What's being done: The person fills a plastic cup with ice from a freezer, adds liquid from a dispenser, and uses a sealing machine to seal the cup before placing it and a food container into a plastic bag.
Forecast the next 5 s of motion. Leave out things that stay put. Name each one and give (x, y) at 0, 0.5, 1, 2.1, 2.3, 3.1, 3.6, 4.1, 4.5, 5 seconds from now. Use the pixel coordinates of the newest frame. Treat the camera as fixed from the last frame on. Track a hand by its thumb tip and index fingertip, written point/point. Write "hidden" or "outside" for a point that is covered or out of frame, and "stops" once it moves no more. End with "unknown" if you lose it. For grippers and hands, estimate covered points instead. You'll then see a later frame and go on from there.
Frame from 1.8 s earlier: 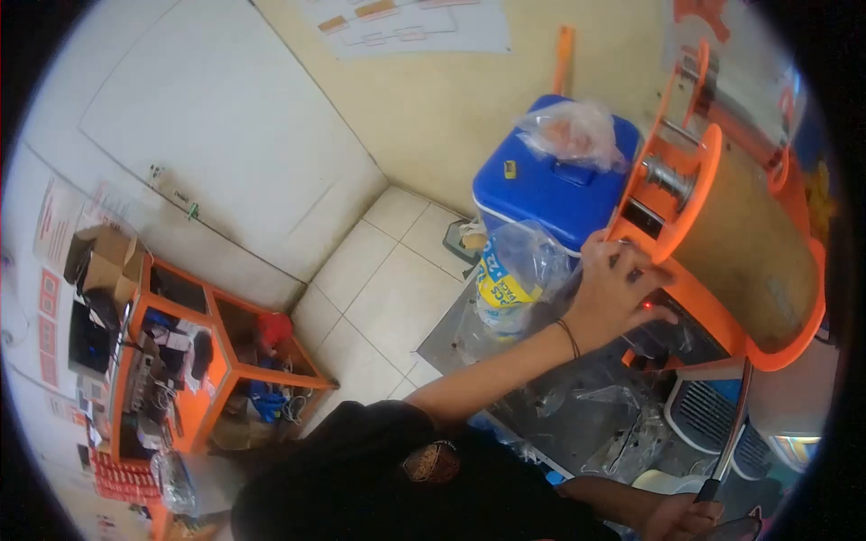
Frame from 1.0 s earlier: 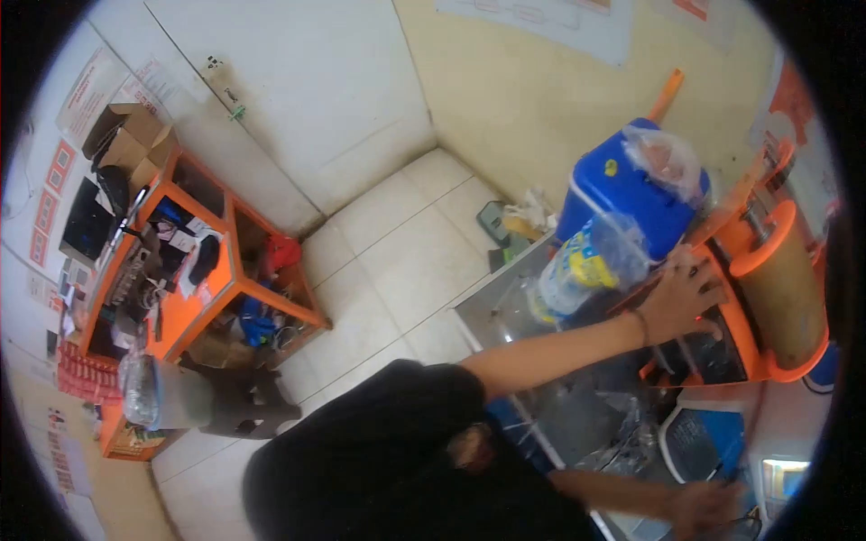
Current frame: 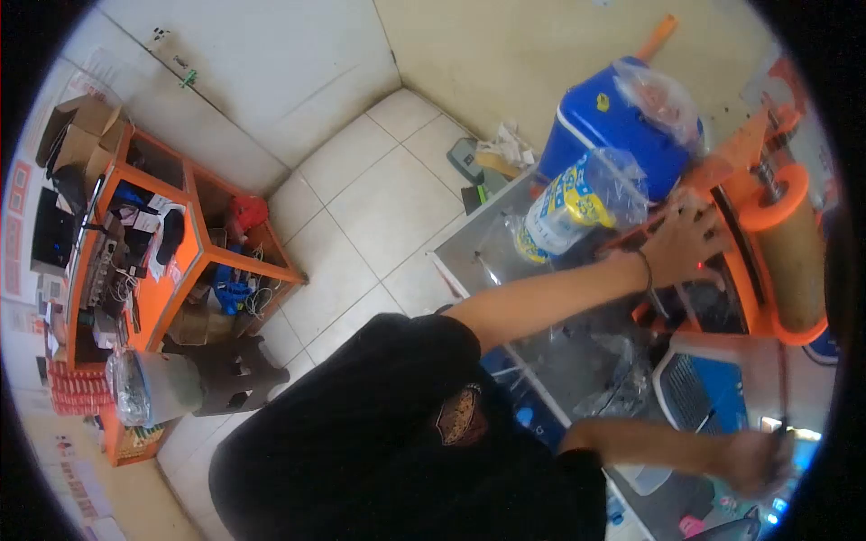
sealing machine lever with black grip: (785, 410) (739, 423) hidden hidden hidden hidden hidden hidden hidden hidden
metal sliding cup tray: hidden hidden hidden (660, 291) (660, 291) (628, 313) (612, 320) stops
clear sealing film scrap: hidden hidden hidden (623, 320) (623, 320) (591, 342) stops
right hand: (789, 451)/(793, 439) (743, 482)/(733, 490) unknown

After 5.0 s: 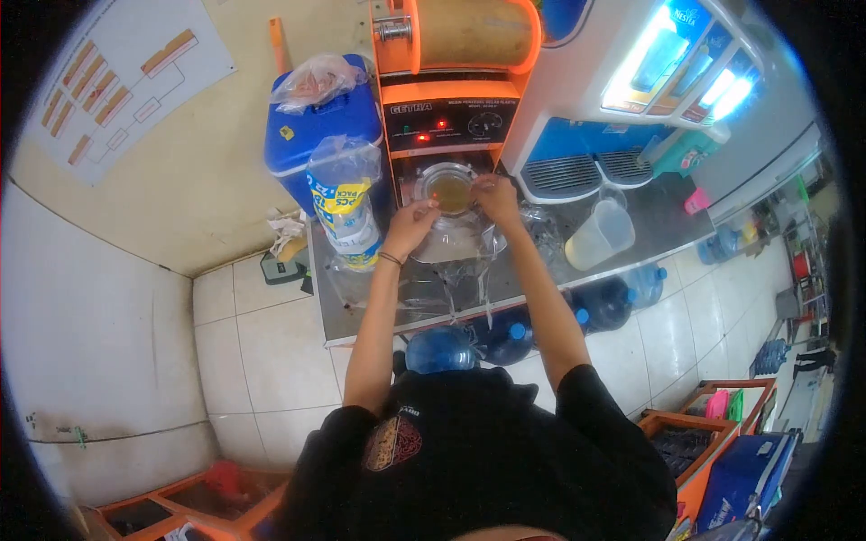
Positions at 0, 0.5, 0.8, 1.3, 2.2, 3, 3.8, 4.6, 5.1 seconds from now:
clear sealing film scrap: (460, 252) (464, 249) (464, 249) (461, 249) (458, 271) (493, 277) (474, 225) (488, 196) (483, 199)
left hand: (433, 206)/(434, 200) (441, 209)/(437, 199) (440, 210)/(435, 198) (437, 214)/(436, 200) (440, 224)/(438, 216) (502, 282)/(486, 248) (447, 224)/(446, 216) (473, 182)/(473, 174) (471, 181)/(466, 176)
right hand: (473, 187)/(476, 180) (468, 181)/(470, 182) (470, 176)/(476, 169) (477, 183)/(476, 192) (457, 212)/(452, 202) (512, 214)/(503, 204) (477, 217)/(488, 224) (479, 187)/(482, 182) (478, 185)/(480, 186)

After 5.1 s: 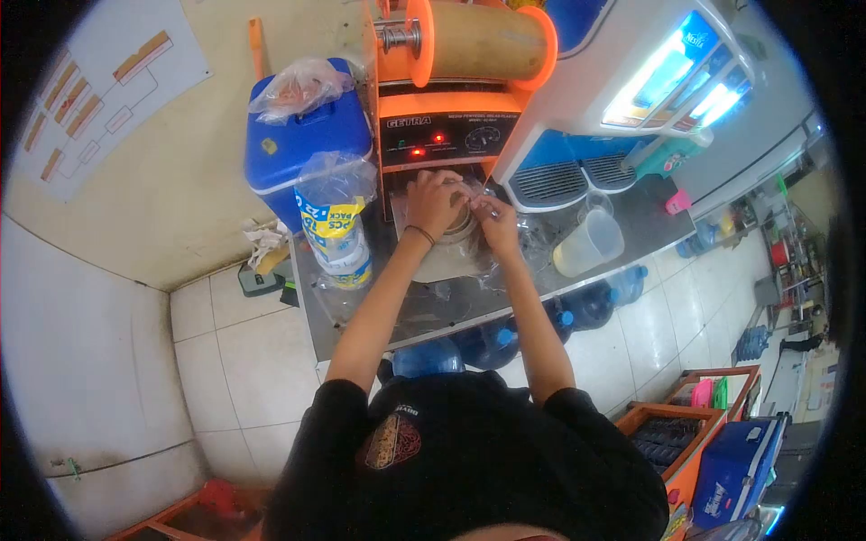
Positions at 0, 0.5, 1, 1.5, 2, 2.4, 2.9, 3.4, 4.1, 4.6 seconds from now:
plastic cup of yellowish drink: (452, 218) (450, 209) (449, 210) (554, 284) (566, 523) outside outside hidden hidden hidden
clear sealing film scrap: (480, 216) (488, 242) (491, 252) hidden hidden hidden hidden hidden hidden hidden
left hand: (466, 196)/(461, 191) (438, 205)/(436, 188) (449, 216)/(442, 189) (537, 304)/(518, 259) (536, 515)/(559, 491) outside outside unknown
right hand: (472, 200)/(474, 200) (470, 214)/(473, 226) (490, 191)/(487, 193) (593, 264)/(579, 258) (588, 530)/(575, 527) outside outside outside unknown

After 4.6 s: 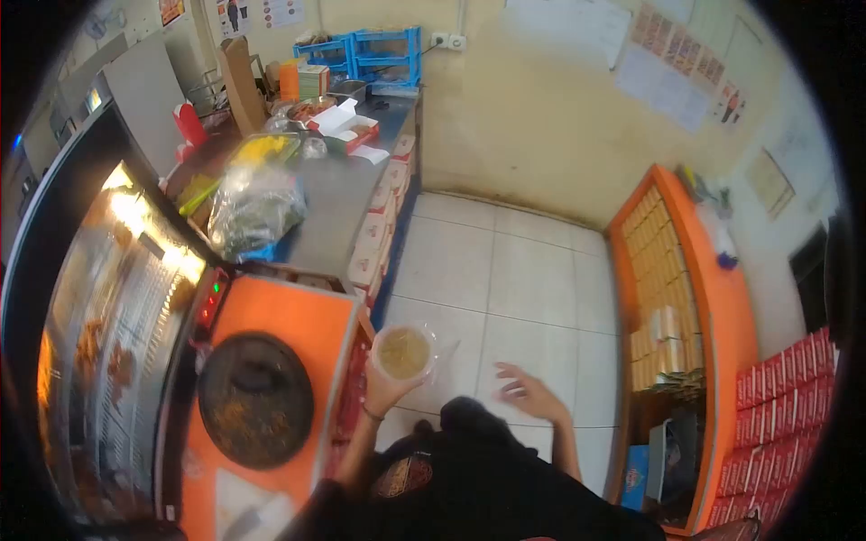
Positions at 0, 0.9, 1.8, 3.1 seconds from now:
plastic cup of yellowish drink: (403, 353) (333, 138) (320, 129) (658, 170)
open takeaway box of rice and chicken: (346, 128) (346, 128) (354, 124) (681, 231)
white paper receipt: (369, 154) (376, 143) (387, 127) (680, 241)
left hand: (428, 369)/(398, 330) (349, 137)/(323, 135) (333, 127)/(311, 127) (659, 178)/(662, 167)
right hand: (499, 392)/(501, 365) (390, 143)/(389, 140) (378, 115)/(376, 115) (685, 238)/(683, 240)

